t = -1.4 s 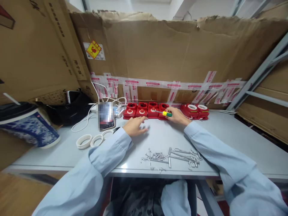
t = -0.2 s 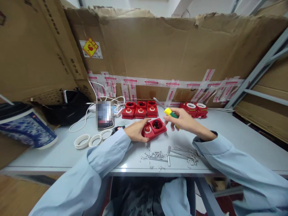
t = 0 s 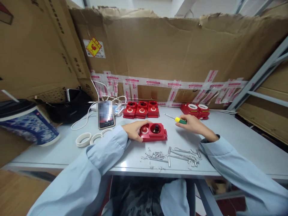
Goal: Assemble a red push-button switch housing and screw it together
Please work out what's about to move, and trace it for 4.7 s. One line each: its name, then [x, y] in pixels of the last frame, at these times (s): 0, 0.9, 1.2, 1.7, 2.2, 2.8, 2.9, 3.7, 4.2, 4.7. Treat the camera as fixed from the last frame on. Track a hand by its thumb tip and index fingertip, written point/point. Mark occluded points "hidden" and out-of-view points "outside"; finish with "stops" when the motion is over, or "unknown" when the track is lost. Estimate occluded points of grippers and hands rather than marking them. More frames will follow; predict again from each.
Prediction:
green and yellow screwdriver: [178, 120] [178, 130] stops
red housing cover: [152, 130] [152, 132] [152, 132] [152, 132] [152, 132] [163, 124] stops
white plastic ring: [84, 140] [84, 140] [84, 140] [84, 140] [84, 140] [84, 140] [84, 140] [97, 138] [102, 138] [103, 136]
white plastic ring: [96, 139] [96, 139] [96, 139] [96, 139] [96, 139] [96, 139] [96, 139] [104, 140] [106, 140] [107, 137]
left hand: [143, 140]/[154, 125] [125, 132]/[127, 123] [121, 134]/[122, 123] [129, 122]/[128, 118] [129, 122]/[127, 117] [97, 137]/[93, 128] [94, 140]/[90, 128] [103, 139]/[106, 129] [109, 141]/[109, 133] [108, 140]/[110, 134]
right hand: [176, 124]/[180, 124] [176, 122]/[177, 121] [170, 137]/[165, 122] [161, 141]/[158, 121] [160, 141]/[157, 126] [164, 130]/[166, 117] stops

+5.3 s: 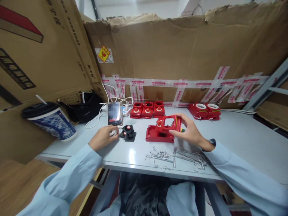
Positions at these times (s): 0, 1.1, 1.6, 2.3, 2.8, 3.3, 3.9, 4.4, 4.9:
white plastic ring: [113, 133] [119, 130] [120, 132] [159, 117] [165, 122] stops
black square switch plate with pink center: [123, 134] [131, 133] [130, 133] hidden hidden hidden hidden hidden hidden
black square switch plate with pink center: [129, 128] [136, 128] stops
left hand: [118, 135]/[118, 135] [125, 135]/[125, 125] [124, 138]/[124, 127] [163, 127]/[166, 110] [171, 135]/[167, 116] [172, 136]/[167, 117] [171, 137]/[170, 116] [170, 134]/[175, 117] [170, 136]/[173, 115]
right hand: [170, 131]/[171, 116] [171, 130]/[173, 116] [170, 131]/[172, 116] [172, 130]/[176, 113] [169, 135]/[175, 116] stops

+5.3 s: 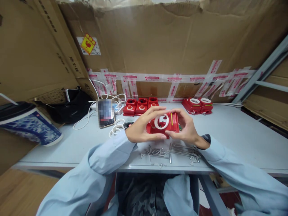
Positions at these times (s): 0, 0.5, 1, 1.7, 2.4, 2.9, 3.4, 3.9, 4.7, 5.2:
red housing cover: [164, 122] [164, 123] [163, 123] [163, 122] [164, 121] [165, 122] [165, 121] [168, 142] [167, 135] [180, 161]
white plastic ring: [162, 121] [161, 122] [161, 122] [162, 122] [162, 121] [162, 121] [162, 121] [166, 135] [164, 127] [173, 149]
left hand: [166, 138]/[171, 112] [164, 132]/[168, 113] [163, 133]/[172, 119] [162, 131]/[171, 120] [160, 129]/[172, 122] [162, 132]/[173, 118] [165, 133]/[168, 111] [166, 147]/[178, 130] [166, 140]/[170, 120] [174, 163]/[181, 141]
right hand: [166, 133]/[170, 113] [165, 134]/[169, 114] [165, 133]/[169, 114] [165, 133]/[169, 113] [165, 132]/[170, 112] [166, 132]/[170, 113] [166, 133]/[170, 112] [177, 141]/[166, 124] [172, 134]/[166, 120] [183, 145]/[165, 136]

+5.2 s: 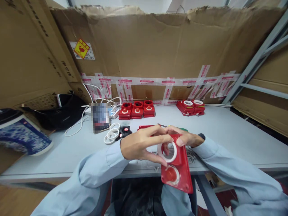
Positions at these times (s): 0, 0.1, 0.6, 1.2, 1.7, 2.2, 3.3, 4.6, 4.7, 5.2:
red housing cover: [175, 162] [181, 164] [176, 154] [149, 114] [143, 117] [146, 121] stops
white plastic ring: [168, 151] [170, 155] [169, 144] [153, 108] [146, 115] [150, 118] stops
black square switch plate with pink center: hidden hidden hidden hidden hidden hidden [144, 119] [154, 128] stops
left hand: [168, 165]/[174, 142] [170, 168]/[176, 146] [165, 153]/[174, 137] [150, 124]/[146, 106] [141, 124]/[141, 111] [141, 122]/[145, 117] [140, 115]/[143, 113] [150, 124]/[151, 119] [140, 117]/[142, 114] [130, 124]/[126, 121]
right hand: [177, 146]/[160, 138] [177, 146]/[161, 143] [176, 136]/[161, 134] [167, 118]/[167, 108] [166, 125]/[166, 122] [164, 131]/[162, 125] [164, 127]/[160, 116] [158, 129]/[156, 124] [161, 126]/[159, 121] [163, 122]/[162, 120]

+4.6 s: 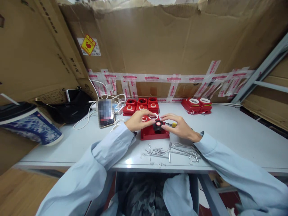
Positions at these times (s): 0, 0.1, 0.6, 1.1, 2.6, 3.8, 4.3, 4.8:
left hand: [154, 121]/[156, 116] [144, 114]/[146, 111] [134, 120]/[130, 117] [134, 120]/[131, 117] [160, 128]/[161, 122] [160, 131]/[161, 119] [160, 131]/[159, 117] [160, 131]/[160, 117]
right hand: [163, 126]/[160, 121] [165, 124]/[163, 119] [168, 120]/[166, 117] [166, 122]/[165, 117] [166, 124]/[165, 116] [163, 132]/[160, 117] [162, 128]/[160, 120] [162, 128]/[160, 119]

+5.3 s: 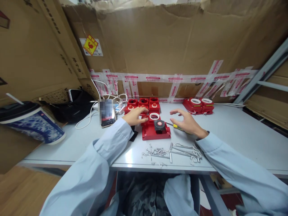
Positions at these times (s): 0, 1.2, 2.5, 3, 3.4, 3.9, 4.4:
red housing cover: [151, 118] [150, 114] [156, 128] stops
white plastic ring: [154, 116] [154, 112] [160, 123] stops
left hand: [147, 119]/[148, 112] [146, 122]/[147, 110] [153, 138]/[156, 121] [161, 134]/[163, 118] [160, 134]/[163, 118] [161, 135]/[161, 120] [160, 139]/[159, 123]
right hand: [171, 119]/[170, 114] [172, 120]/[169, 116] [165, 132]/[160, 126] stops

